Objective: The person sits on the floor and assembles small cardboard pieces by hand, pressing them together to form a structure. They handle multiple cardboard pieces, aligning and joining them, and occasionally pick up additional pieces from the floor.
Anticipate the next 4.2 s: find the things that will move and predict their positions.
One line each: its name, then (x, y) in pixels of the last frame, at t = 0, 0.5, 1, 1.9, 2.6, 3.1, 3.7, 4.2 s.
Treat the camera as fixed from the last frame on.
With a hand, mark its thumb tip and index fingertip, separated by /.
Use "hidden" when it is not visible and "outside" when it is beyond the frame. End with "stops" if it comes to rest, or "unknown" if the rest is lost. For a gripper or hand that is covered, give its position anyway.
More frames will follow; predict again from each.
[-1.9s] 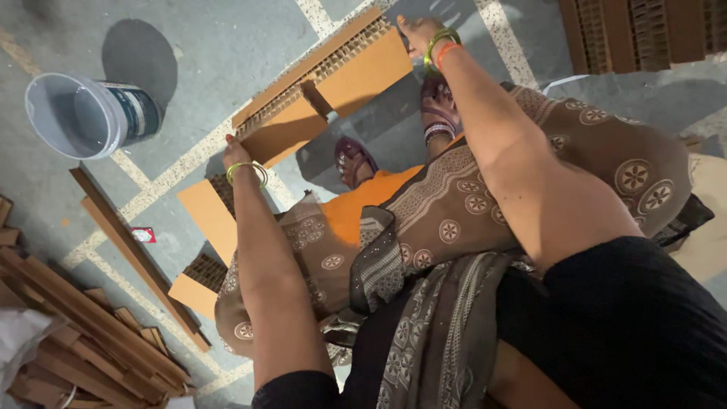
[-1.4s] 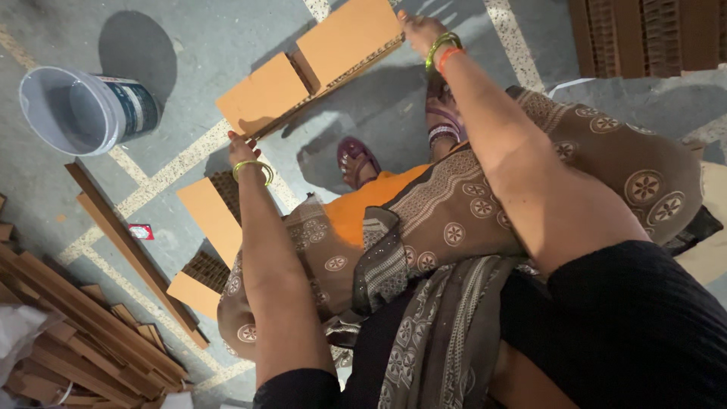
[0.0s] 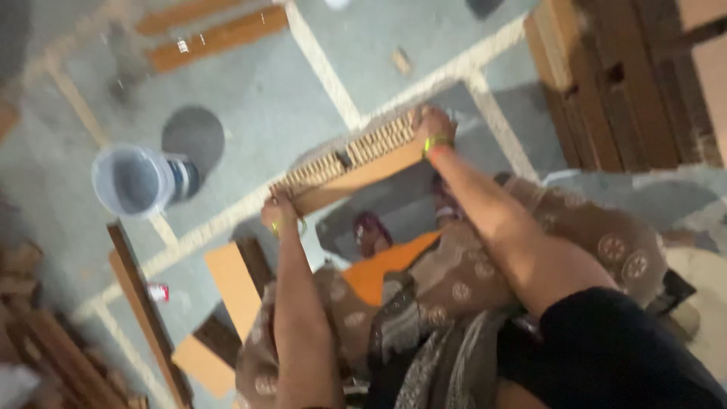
notched honeycomb cardboard block: (350, 162) (344, 160) (357, 186) (360, 182) (359, 179) (358, 179) (358, 174) (362, 182)
left hand: (276, 185)/(273, 194) (278, 174)/(275, 182) (323, 182)/(312, 170) (345, 174)/(336, 164) (350, 169)/(344, 161) (286, 189)/(279, 187) (284, 184)/(283, 187) (356, 172)/(349, 159)
right hand: (414, 113)/(423, 109) (393, 109)/(402, 107) (371, 157)/(365, 137) (362, 167)/(358, 149) (353, 168)/(344, 155) (407, 136)/(404, 117) (404, 133)/(404, 116) (355, 166)/(348, 151)

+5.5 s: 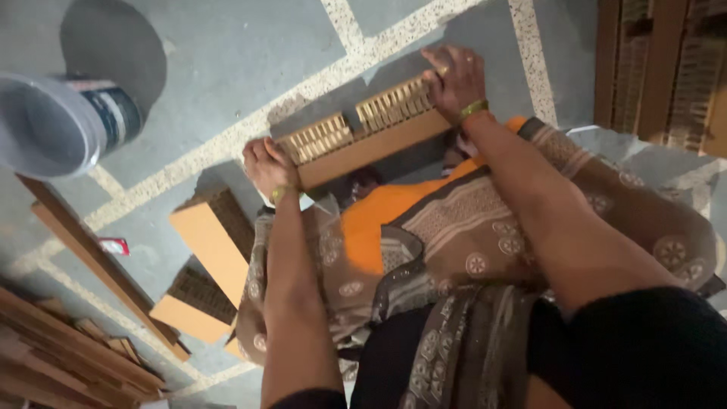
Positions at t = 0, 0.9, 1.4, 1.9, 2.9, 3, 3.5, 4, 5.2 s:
left hand: (267, 140)/(267, 139) (357, 118)/(350, 107) (246, 152)/(233, 148) (247, 150)/(246, 144) (364, 118)/(356, 101) (358, 120)/(347, 103) (259, 137)/(258, 136) (299, 126)/(288, 118) (266, 142)/(266, 140)
right hand: (430, 74)/(426, 52) (363, 116)/(357, 102) (427, 85)/(431, 62) (431, 82)/(431, 63) (370, 113)/(360, 94) (372, 110)/(364, 89) (414, 75)/(417, 59) (403, 80)/(405, 54) (424, 80)/(425, 62)

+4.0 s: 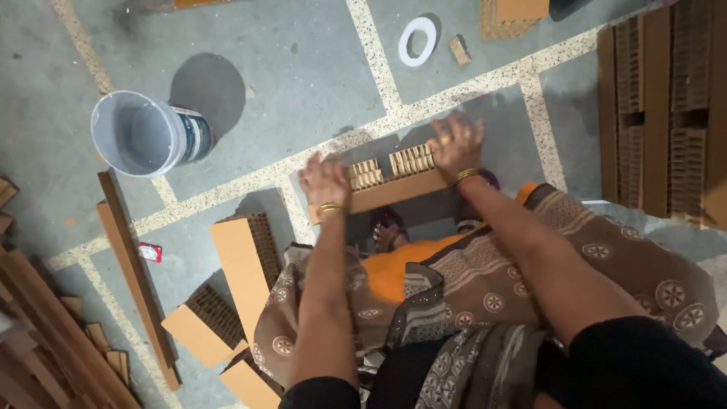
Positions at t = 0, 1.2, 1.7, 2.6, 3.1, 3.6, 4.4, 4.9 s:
left hand: (340, 165)/(332, 158) (311, 173)/(310, 174) (315, 174)/(309, 172) (387, 168)/(382, 153) (295, 186)/(295, 184) (297, 180)/(292, 179) (387, 167)/(379, 159) (303, 179)/(303, 181)
right hand: (432, 138)/(435, 118) (449, 139)/(451, 125) (449, 139)/(451, 125) (391, 167)/(392, 154) (452, 142)/(454, 127) (452, 138)/(454, 128) (389, 163)/(392, 157) (456, 138)/(458, 129)

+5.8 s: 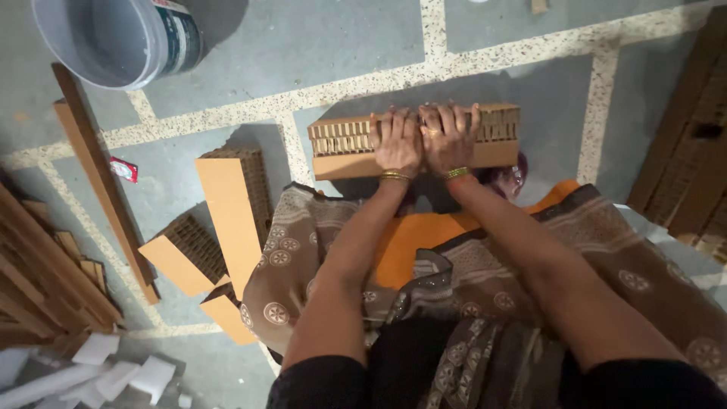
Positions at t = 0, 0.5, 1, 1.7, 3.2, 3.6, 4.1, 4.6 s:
notched honeycomb cardboard block: (415, 141) (414, 140) (408, 138) (409, 143) (405, 140) (402, 115) (391, 124) (399, 107)
left hand: (416, 126)/(411, 111) (413, 130)/(407, 110) (309, 115)/(309, 120) (407, 129)/(402, 109) (296, 119)/(293, 115) (261, 107)/(293, 114) (269, 115)/(282, 118) (261, 117)/(287, 117)
right hand: (423, 126)/(425, 108) (425, 129)/(427, 108) (494, 113)/(498, 94) (412, 127)/(417, 103) (502, 94)/(512, 77) (528, 80)/(511, 101) (500, 103)/(504, 115) (527, 92)/(512, 104)

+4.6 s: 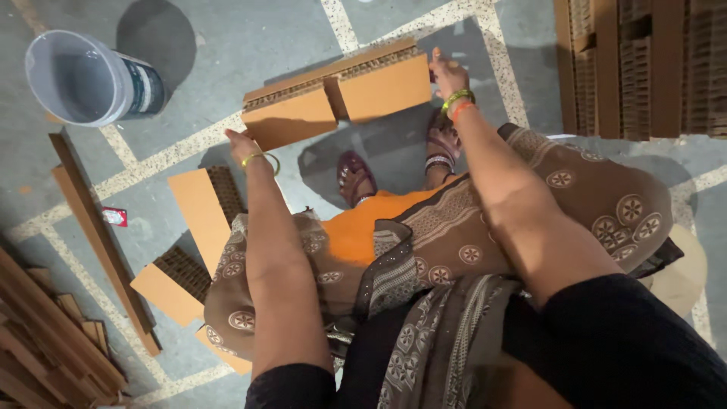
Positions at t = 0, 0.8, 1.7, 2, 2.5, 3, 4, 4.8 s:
notched honeycomb cardboard block: (336, 95) (339, 106) (345, 126) (343, 117) (344, 124) stops
left hand: (223, 130)/(249, 133) (250, 134)/(261, 139) (272, 100)/(267, 100) (272, 98)/(269, 98) (322, 90)/(313, 88) (333, 87)/(325, 91) (244, 106)/(251, 115) (341, 80)/(338, 96)
right hand: (433, 51)/(430, 70) (421, 79)/(428, 82) (384, 61)/(384, 47) (383, 44)/(386, 38) (335, 84)/(336, 76) (334, 88)/(341, 85) (387, 66)/(398, 75) (347, 78)/(358, 84)

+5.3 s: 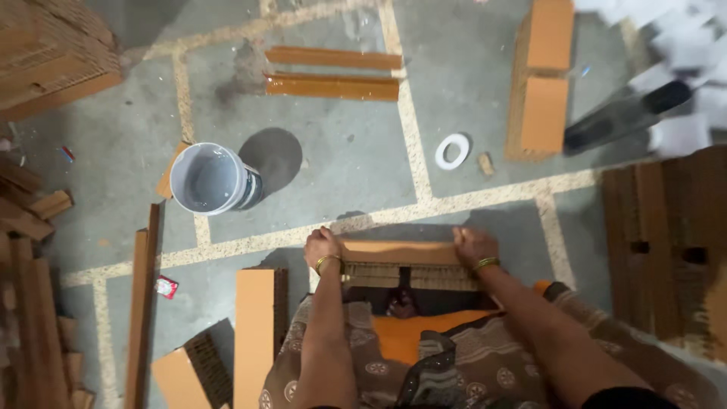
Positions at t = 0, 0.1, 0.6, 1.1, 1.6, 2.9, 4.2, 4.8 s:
left hand: (324, 227)/(323, 234) (323, 227)/(326, 234) (323, 225)/(326, 234) (422, 224)/(412, 229) (421, 227)/(409, 238) (428, 230)/(414, 235) (333, 218)/(331, 226) (443, 223)/(434, 226)
right hand: (456, 230)/(464, 245) (456, 231)/(465, 244) (453, 228)/(460, 237) (424, 228)/(432, 237) (424, 226)/(432, 237) (428, 235)/(437, 245) (461, 221)/(465, 227) (454, 225)/(462, 236)

